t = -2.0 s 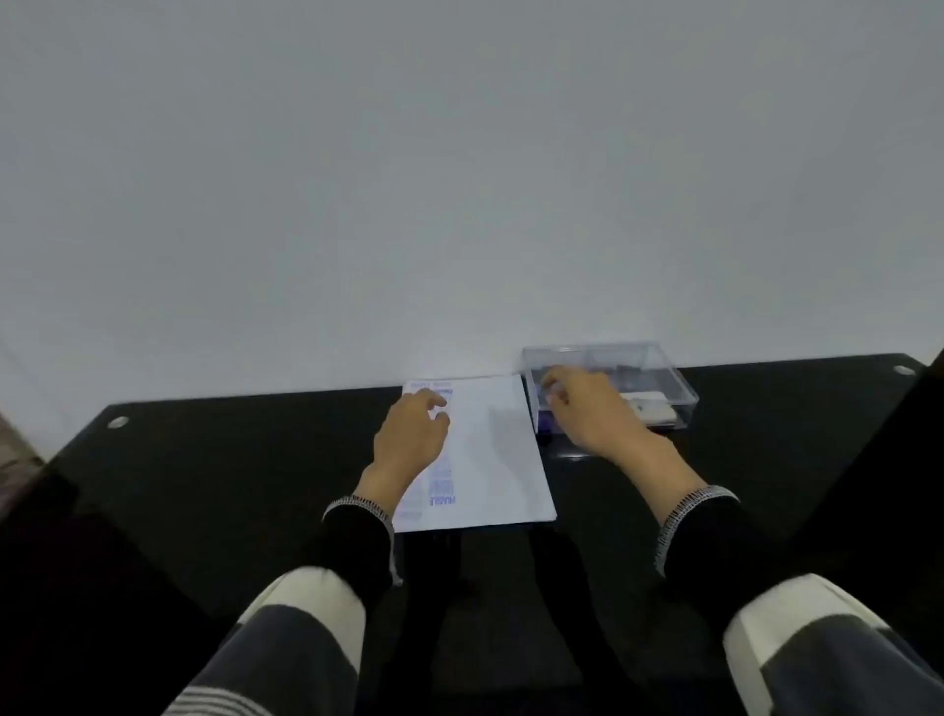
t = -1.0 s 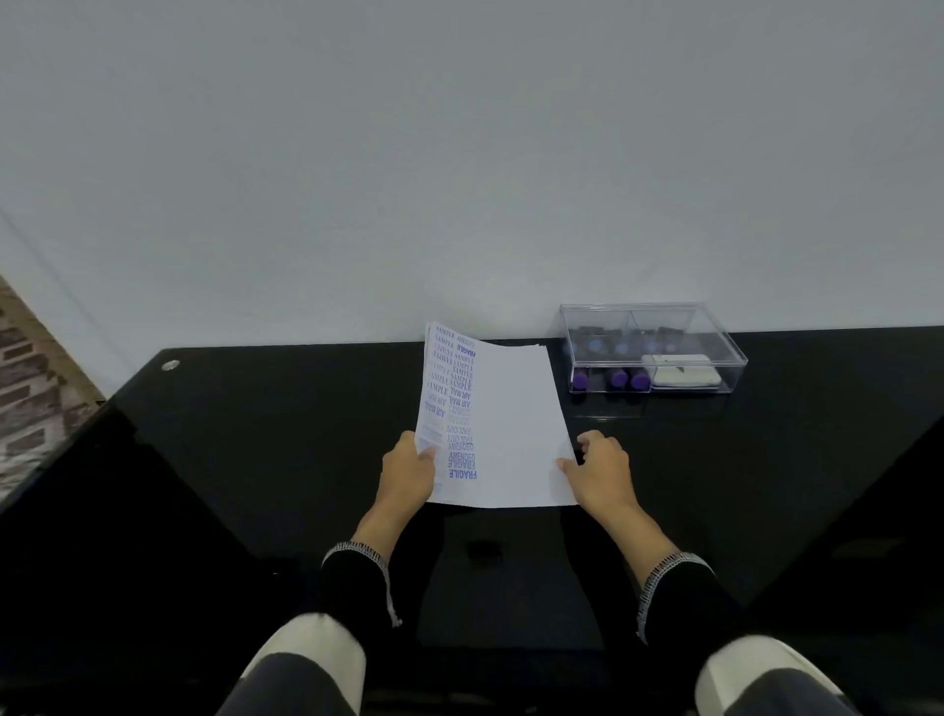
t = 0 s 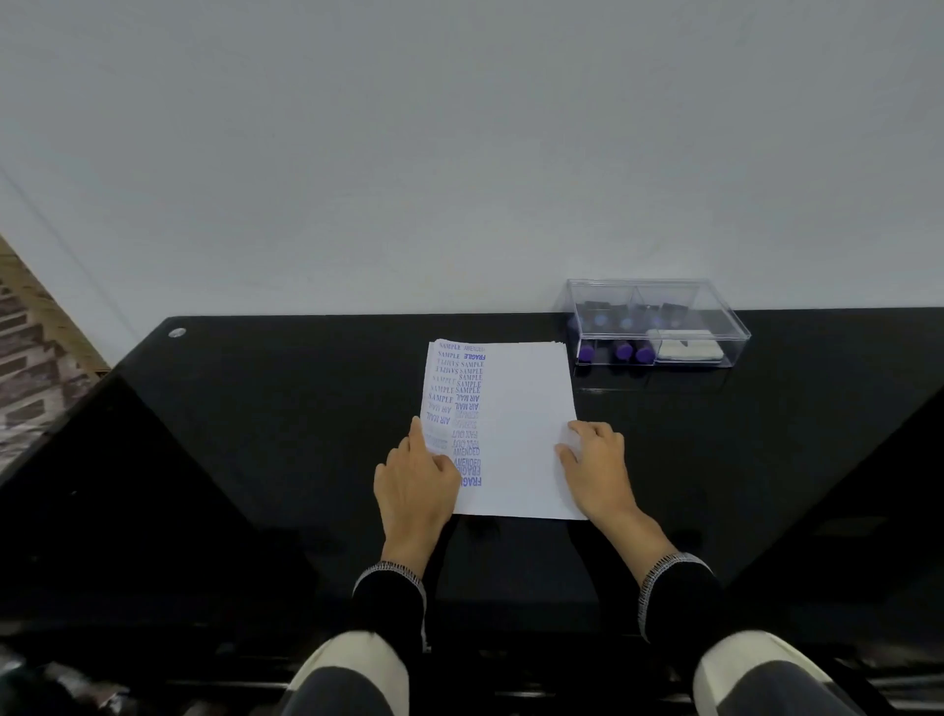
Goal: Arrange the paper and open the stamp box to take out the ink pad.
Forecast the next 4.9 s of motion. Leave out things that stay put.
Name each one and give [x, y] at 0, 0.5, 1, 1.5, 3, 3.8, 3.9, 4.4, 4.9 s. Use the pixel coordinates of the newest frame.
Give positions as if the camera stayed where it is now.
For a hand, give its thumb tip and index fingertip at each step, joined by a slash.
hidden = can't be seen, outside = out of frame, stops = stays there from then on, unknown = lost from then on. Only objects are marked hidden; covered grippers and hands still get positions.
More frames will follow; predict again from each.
stack of white paper with blue stamp marks: [500, 427] [495, 441] [490, 444] [487, 452] stops
clear plastic stamp box: [655, 334] [655, 334] [655, 334] [655, 334] [677, 429] [655, 425] stops
clear plastic box lid: [655, 309] [655, 309] [655, 309] [655, 309] [676, 402] [609, 316] [611, 325] [631, 333] [634, 334]
Artline ink pad with hinged lid: [687, 347] [687, 347] [687, 347] [687, 347] [709, 442] [695, 453] [696, 454] [698, 454] [698, 446]
black rubber stamp with purple cap: [645, 353] [645, 353] [645, 353] [645, 353] [670, 464] [656, 464] stops
left hand: [433, 456]/[422, 424] [428, 481]/[422, 450] [494, 466]/[486, 445] [555, 410]/[544, 397] [597, 414]/[588, 416] [546, 335]/[542, 330] [548, 341]/[543, 339] [565, 353]/[567, 348] [527, 354]/[531, 347]
right hand: [561, 440]/[571, 416] [557, 459]/[570, 424] [611, 440]/[611, 413] [657, 353]/[660, 323] [799, 433]/[823, 421] [757, 420]/[774, 390] [755, 419]/[772, 390] [759, 420]/[764, 393] [755, 413]/[746, 405]

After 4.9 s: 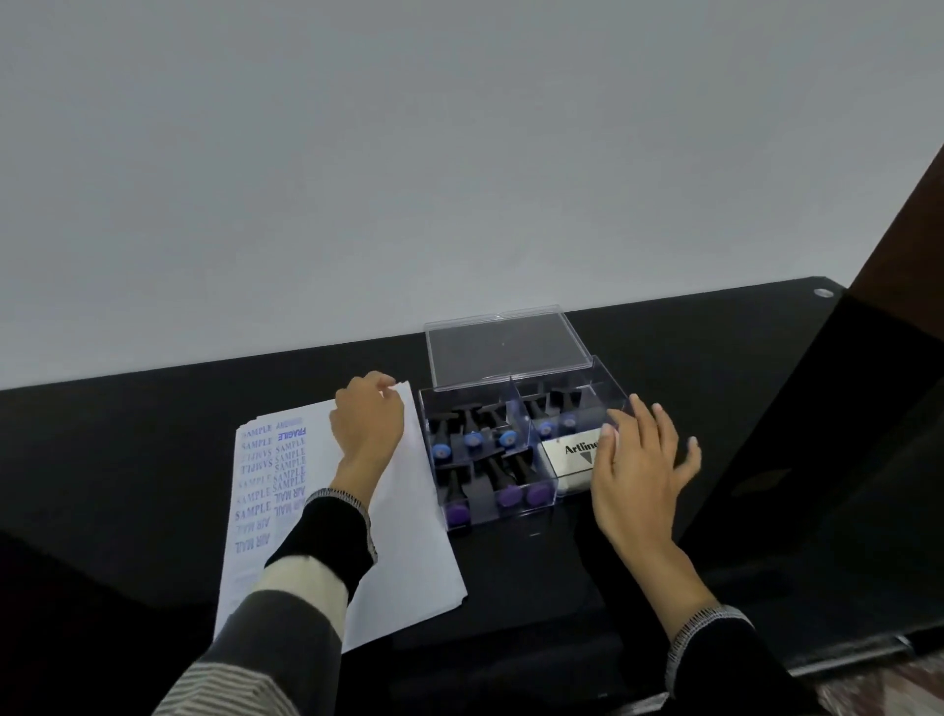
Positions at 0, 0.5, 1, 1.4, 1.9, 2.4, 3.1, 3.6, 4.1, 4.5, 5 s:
clear plastic stamp box: [524, 446] [529, 421] stops
Artline ink pad with hinged lid: [581, 458] [583, 432] [580, 434] [541, 423] [469, 402] [374, 512] [430, 515] [550, 569] [543, 568] [537, 580] [537, 580]
black rubber stamp with purple cap: [533, 484] [531, 471] [530, 457] [530, 457] [530, 457] [530, 457] [530, 457] [530, 457] hidden hidden hidden
left hand: [383, 389]/[391, 379] [352, 448]/[278, 440] [350, 465]/[301, 452] [349, 466]/[304, 455] [375, 444]/[380, 428] [381, 526]/[355, 476] [416, 569]/[368, 463] [401, 528]/[414, 512] [398, 535]/[407, 510] [268, 547]/[242, 518] [281, 528]/[262, 499]
right hand: [610, 428]/[608, 416] [509, 431]/[516, 418] [571, 408]/[597, 391] [555, 410]/[587, 364] [498, 366]/[513, 344] [404, 491]/[417, 453] [488, 437]/[474, 465] [594, 482]/[589, 531] [583, 506]/[583, 491] [474, 532]/[463, 526] [466, 500]/[453, 502]

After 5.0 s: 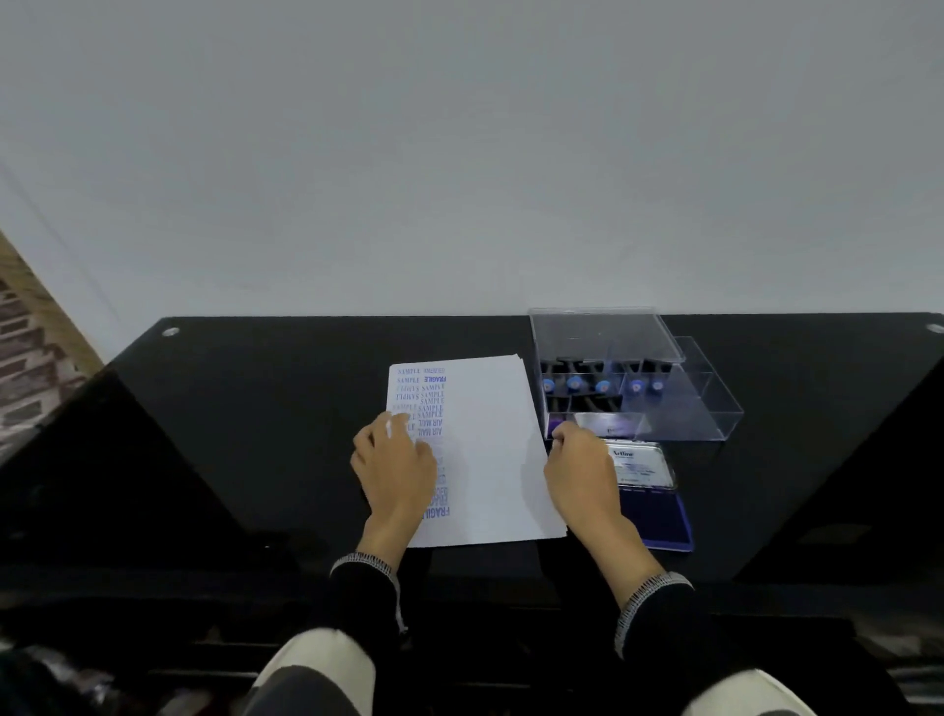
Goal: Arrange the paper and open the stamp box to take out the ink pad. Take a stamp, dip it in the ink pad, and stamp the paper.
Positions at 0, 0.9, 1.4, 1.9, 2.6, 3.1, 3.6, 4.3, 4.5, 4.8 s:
stack of white paper with blue stamp marks: [466, 446] [463, 447] [463, 447] [463, 447] [463, 447] [463, 447] [468, 447] [470, 454] [471, 465] [470, 473]
black rubber stamp with purple cap: hidden hidden [656, 421] [679, 444] [676, 452] [653, 480] hidden hidden hidden hidden
left hand: [417, 441]/[403, 418] [459, 447]/[450, 428] [459, 453]/[464, 443] [603, 541]/[584, 464] [609, 508]/[575, 457] [425, 448]/[397, 433] [425, 439]/[395, 428] [399, 446]/[402, 445] [401, 462]/[403, 454] [406, 473]/[392, 455]
right hand: [569, 443]/[557, 444] [600, 387]/[621, 387] [656, 412]/[649, 415] [673, 436]/[673, 442] [668, 427]/[681, 462] [657, 469]/[661, 488] [661, 476]/[654, 484] stops

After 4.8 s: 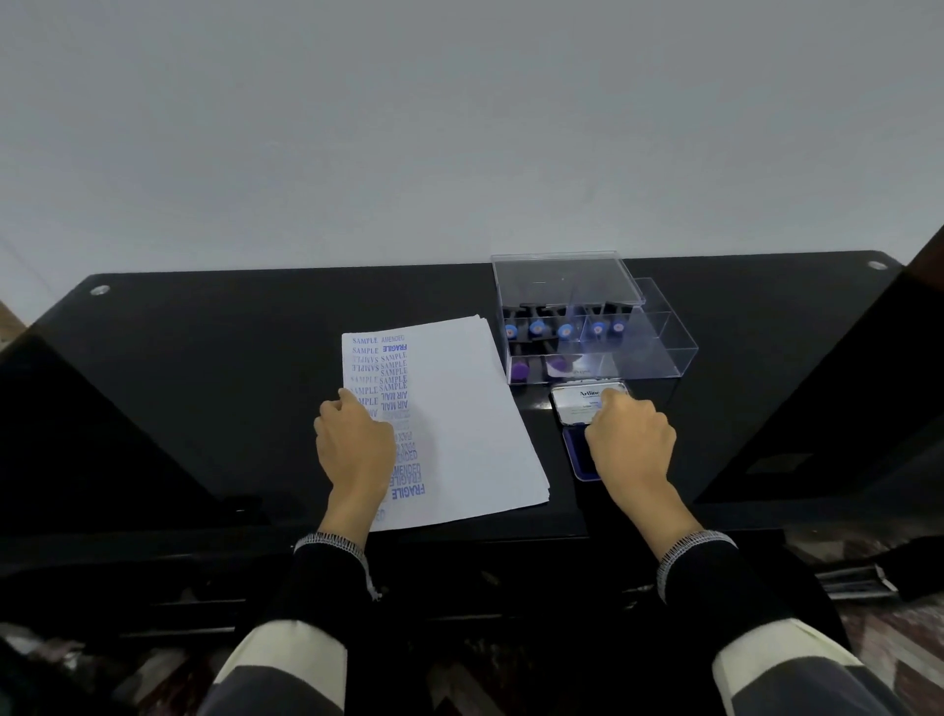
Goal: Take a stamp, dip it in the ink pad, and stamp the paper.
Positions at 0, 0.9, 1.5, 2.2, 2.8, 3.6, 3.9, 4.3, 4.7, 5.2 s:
stack of white paper with blue stamp marks: [434, 419] [435, 426] [435, 421] [435, 421] [435, 421] [435, 421] [431, 418] [427, 421] [418, 393] [418, 392]
black rubber stamp with purple cap: hidden hidden [605, 412] [509, 374] [421, 309] [429, 317] [425, 339] [445, 416] [433, 379] [411, 436]
left hand: [369, 424]/[353, 407] [375, 385]/[365, 364] [378, 386]/[368, 368] [377, 386]/[366, 365] [386, 366]/[370, 347] [390, 362]/[360, 329] [382, 360]/[359, 331] [358, 396]/[355, 386] [359, 394]/[348, 372] [367, 401]/[350, 371]
right hand: [620, 417]/[612, 423] [620, 414]/[612, 420] [597, 409]/[612, 404] [492, 364]/[508, 378] [411, 298]/[424, 307] [421, 305]/[432, 317] [415, 323]/[428, 342] [445, 393]/[449, 426] [433, 361]/[438, 387] [386, 426]/[416, 438]

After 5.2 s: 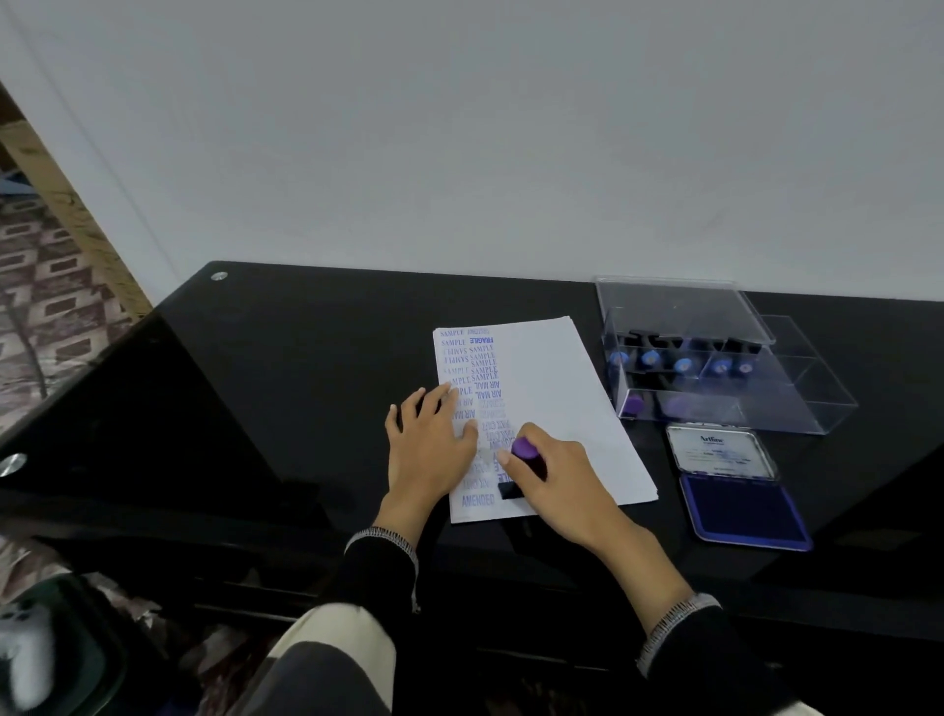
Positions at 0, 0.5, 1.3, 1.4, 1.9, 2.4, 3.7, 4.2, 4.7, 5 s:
black rubber stamp with purple cap: [522, 464] [519, 470] [519, 472] [518, 473] [517, 469] [517, 465] [518, 468] [577, 441] [568, 421] [670, 416]
left hand: [468, 416]/[450, 382] [468, 418]/[450, 384] [457, 413]/[442, 385] [456, 414]/[441, 386] [457, 414]/[442, 386] [457, 415]/[442, 388] [458, 414]/[441, 388] [459, 414]/[441, 387] [460, 419]/[467, 410] [490, 412]/[490, 396]
right hand: [498, 449]/[527, 466] [494, 459]/[523, 473] [494, 464]/[517, 474] [494, 463]/[516, 474] [493, 458]/[515, 467] [494, 454]/[514, 466] [494, 457]/[513, 463] [585, 413]/[587, 435] [578, 411]/[569, 415] [678, 415]/[666, 410]

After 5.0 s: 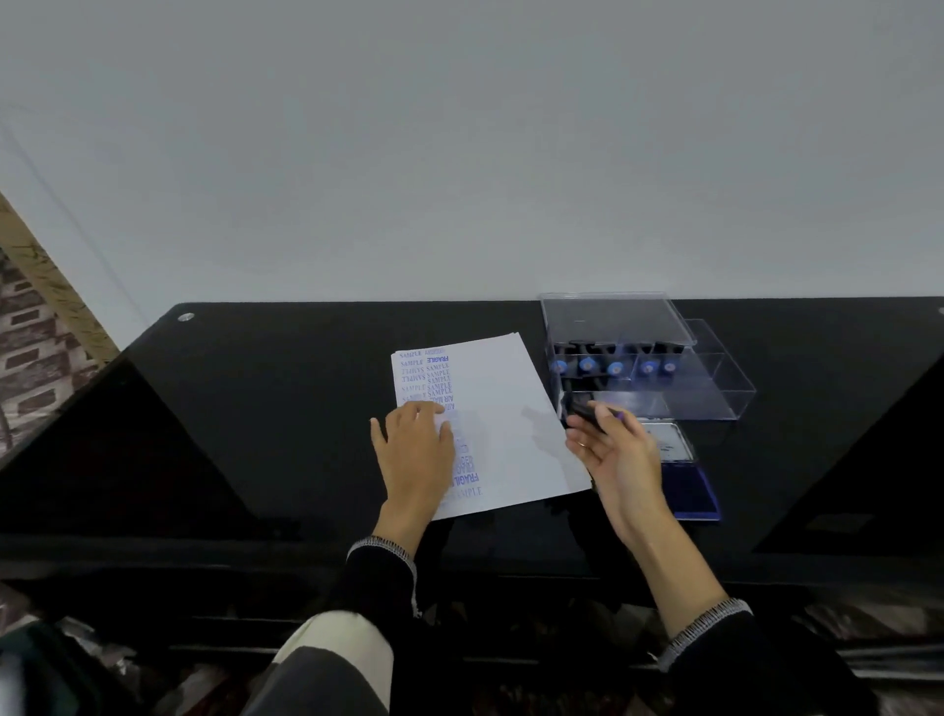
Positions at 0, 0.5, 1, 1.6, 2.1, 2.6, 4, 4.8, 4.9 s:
stack of white paper with blue stamp marks: [476, 422] [476, 422] [476, 422] [476, 422] [476, 422] [479, 429] [482, 468] stops
black rubber stamp with purple cap: [588, 410] [703, 459] [683, 462] [671, 468] [671, 468] [672, 468] [653, 457] [504, 362] [480, 358]
left hand: [441, 422]/[441, 408] [624, 508]/[608, 447] [629, 513]/[615, 455] [513, 419]/[527, 405] [409, 424]/[394, 415] [413, 419]/[415, 423] [426, 418]/[401, 390] [435, 407]/[433, 383] [435, 404]/[433, 379]
right hand: [595, 409]/[585, 405] [700, 445]/[709, 471] [668, 457]/[680, 466] [664, 464]/[679, 469] [667, 466]/[679, 470] [667, 464]/[681, 470] [649, 453]/[661, 456] [496, 361]/[505, 363] [472, 350]/[482, 357]

